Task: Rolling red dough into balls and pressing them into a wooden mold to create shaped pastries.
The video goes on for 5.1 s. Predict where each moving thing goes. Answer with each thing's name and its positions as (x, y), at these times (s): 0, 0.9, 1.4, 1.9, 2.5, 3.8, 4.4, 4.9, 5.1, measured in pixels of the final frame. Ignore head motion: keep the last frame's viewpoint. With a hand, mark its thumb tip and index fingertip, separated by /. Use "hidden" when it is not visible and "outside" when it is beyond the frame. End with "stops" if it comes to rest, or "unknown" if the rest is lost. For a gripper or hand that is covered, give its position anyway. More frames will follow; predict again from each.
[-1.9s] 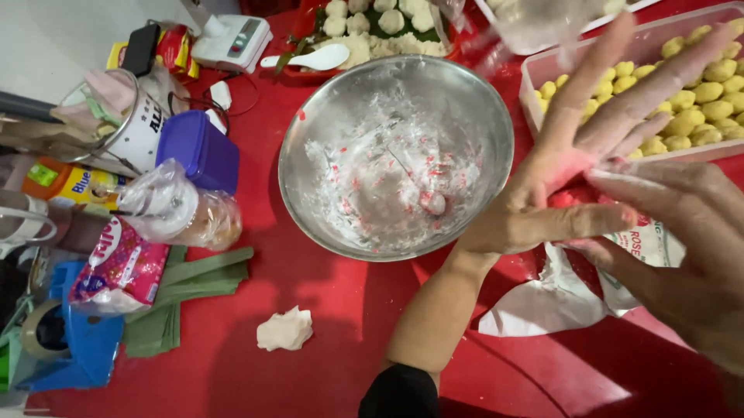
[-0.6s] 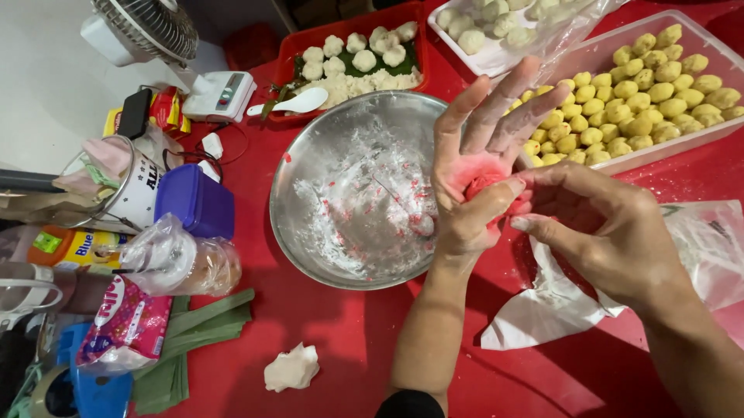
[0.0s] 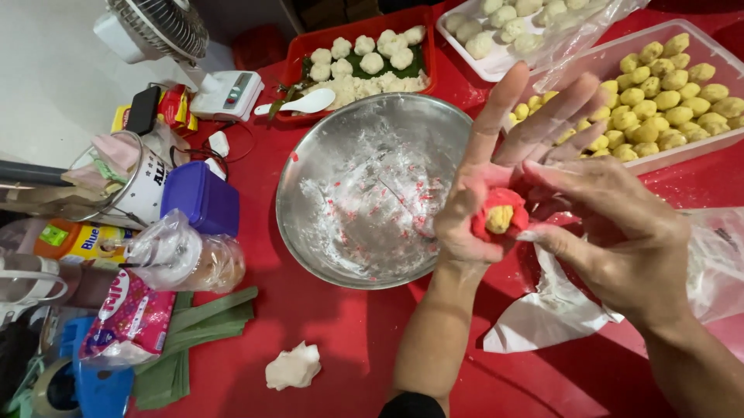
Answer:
red dough ball with yellow filling: (500, 216) (508, 230) (489, 206) (485, 200) (498, 198) (492, 199) (507, 209) (503, 202) (507, 199)
left hand: (496, 192)/(515, 70) (529, 207)/(552, 79) (465, 150)/(501, 82) (455, 156)/(476, 100) (503, 143)/(523, 104) (486, 132)/(535, 86) (495, 147)/(533, 84) (479, 125)/(547, 109) (497, 123)/(538, 110)
right hand: (528, 237)/(544, 185) (531, 250)/(528, 210) (521, 240)/(523, 188) (497, 233)/(509, 189) (510, 216)/(509, 182) (511, 221)/(500, 188) (524, 237)/(512, 197) (522, 237)/(510, 190) (521, 225)/(507, 184)

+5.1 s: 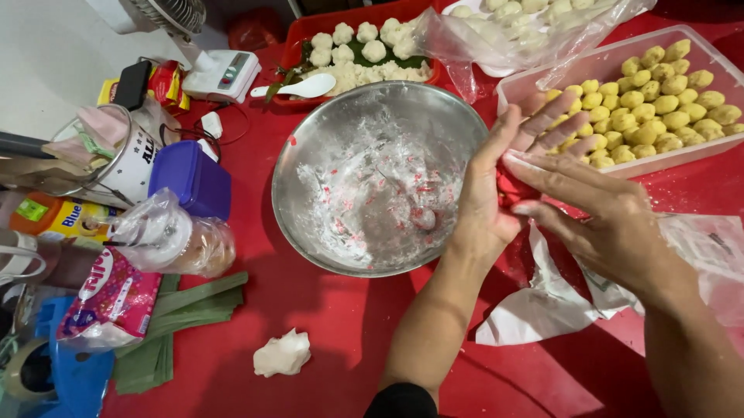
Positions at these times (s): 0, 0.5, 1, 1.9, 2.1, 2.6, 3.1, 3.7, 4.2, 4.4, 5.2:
red dough ball with yellow filling: (514, 186) (519, 182) (508, 183) (506, 178) (503, 188) (505, 186) (506, 199) (510, 194) (516, 190) stops
left hand: (509, 108)/(550, 97) (503, 117)/(550, 93) (510, 116)/(524, 87) (496, 115)/(546, 88) (501, 129)/(547, 92) (457, 111)/(523, 83) (474, 114)/(514, 92) (475, 107)/(539, 69) (462, 119)/(526, 69) (453, 125)/(517, 60) (464, 155)/(501, 72)
right hand: (527, 212)/(514, 171) (511, 201)/(517, 167) (517, 203)/(523, 166) (505, 206)/(506, 157) (503, 224)/(501, 175) (503, 214)/(506, 184) (500, 225)/(492, 181) (503, 222)/(495, 163) (509, 226)/(517, 164) (514, 221)/(527, 170) (513, 200)/(525, 139)

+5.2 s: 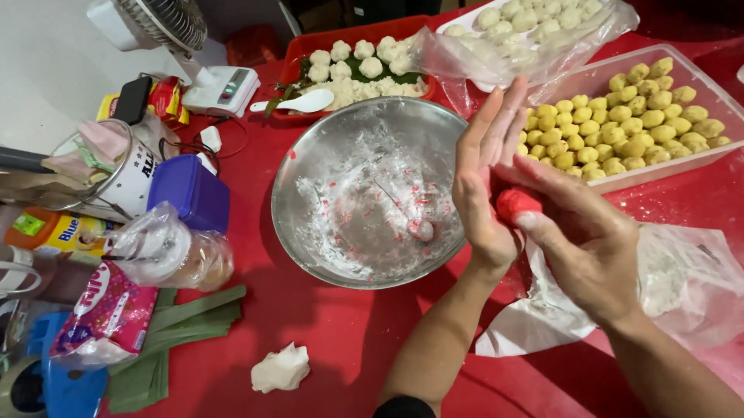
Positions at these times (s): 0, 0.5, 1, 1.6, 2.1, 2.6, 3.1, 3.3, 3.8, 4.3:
red dough ball with yellow filling: (517, 207) (525, 207) (523, 211) (525, 205) (509, 208) (506, 211) (540, 224) (573, 224) (576, 224) hidden
left hand: (467, 179)/(501, 98) (498, 213)/(510, 107) (504, 209)/(495, 107) (473, 164)/(453, 106) (462, 137)/(511, 100) (448, 142)/(494, 101) (517, 135)/(595, 113) (522, 142)/(600, 134) (521, 147)/(590, 136) (563, 164)/(601, 112)
right hand: (515, 221)/(525, 161) (536, 197)/(525, 156) (534, 193)/(528, 142) (548, 192)/(528, 133) (532, 199)/(499, 160) (501, 229)/(490, 186) (543, 222)/(532, 147) (653, 172)/(562, 130) (581, 210)/(559, 161) (656, 201)/(649, 122)

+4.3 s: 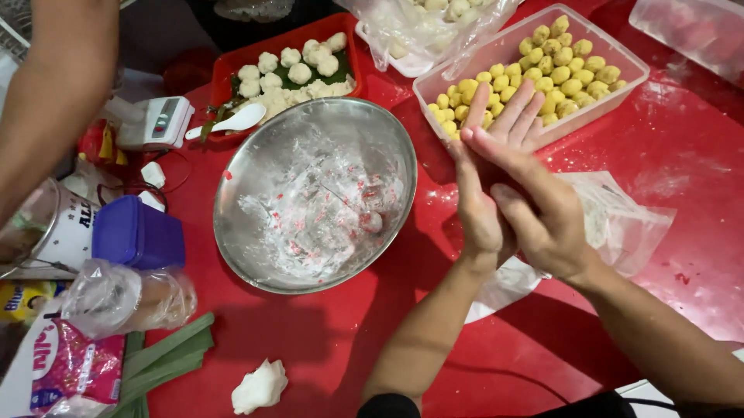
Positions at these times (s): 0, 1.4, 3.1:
left hand: (452, 141)/(484, 84) (458, 132)/(516, 88) (504, 212)/(562, 163)
right hand: (534, 159)/(516, 88) (551, 158)/(507, 106) (732, 144)/(729, 151)

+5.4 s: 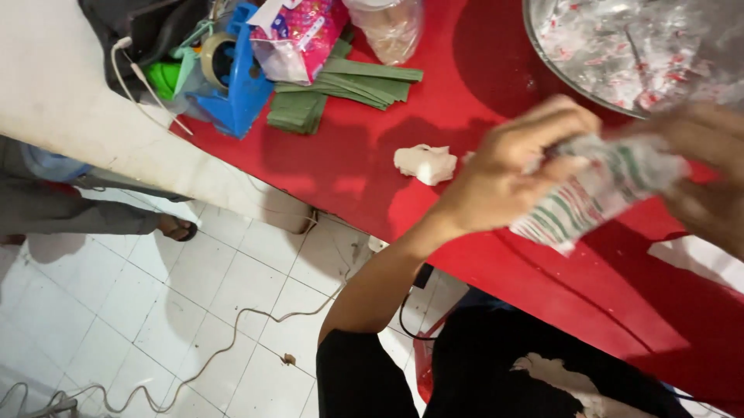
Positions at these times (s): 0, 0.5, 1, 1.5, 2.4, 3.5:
printed plastic flour bag: (595, 186) (478, 54) (476, 11) stops
white tissue sheet: (703, 258) (703, 258) (703, 258) (712, 253) outside outside
left hand: (584, 151)/(593, 149) (450, 0)/(440, 17) outside (621, 35)/(630, 22) outside (666, 123)/(673, 79)
right hand: (658, 181)/(608, 143) (566, 189)/(547, 152) (513, 230)/(484, 212) (721, 263)/(727, 238) outside outside

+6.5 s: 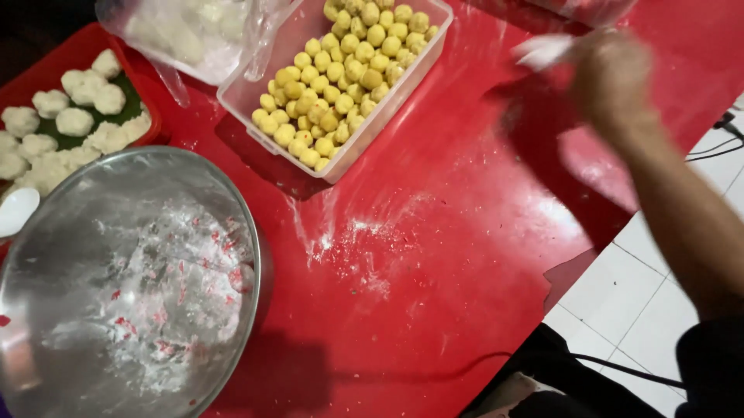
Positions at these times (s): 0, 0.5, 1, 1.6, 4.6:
white tissue sheet: (544, 51) (445, 139) (380, 191) (285, 262) (375, 309)
right hand: (571, 59)/(572, 67) (473, 131)/(470, 129) (410, 181)/(407, 189) (314, 232)/(292, 231) (453, 85)/(421, 59)

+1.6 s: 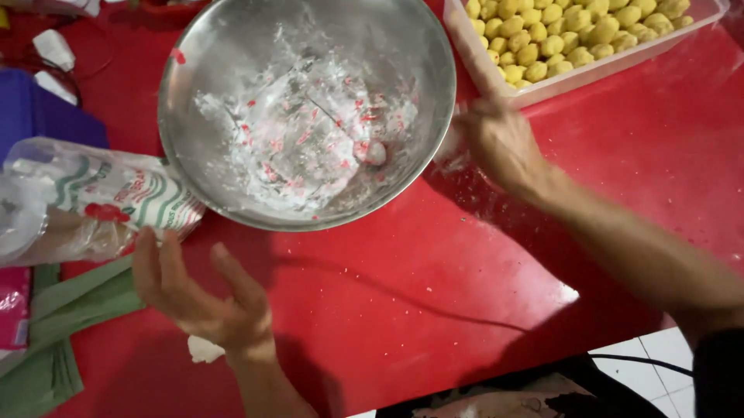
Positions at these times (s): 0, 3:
white tissue sheet: (449, 142) (547, 209)
left hand: (208, 249)/(166, 237) (523, 262)/(515, 232)
right hand: (466, 138)/(457, 123) (668, 78)/(655, 38)

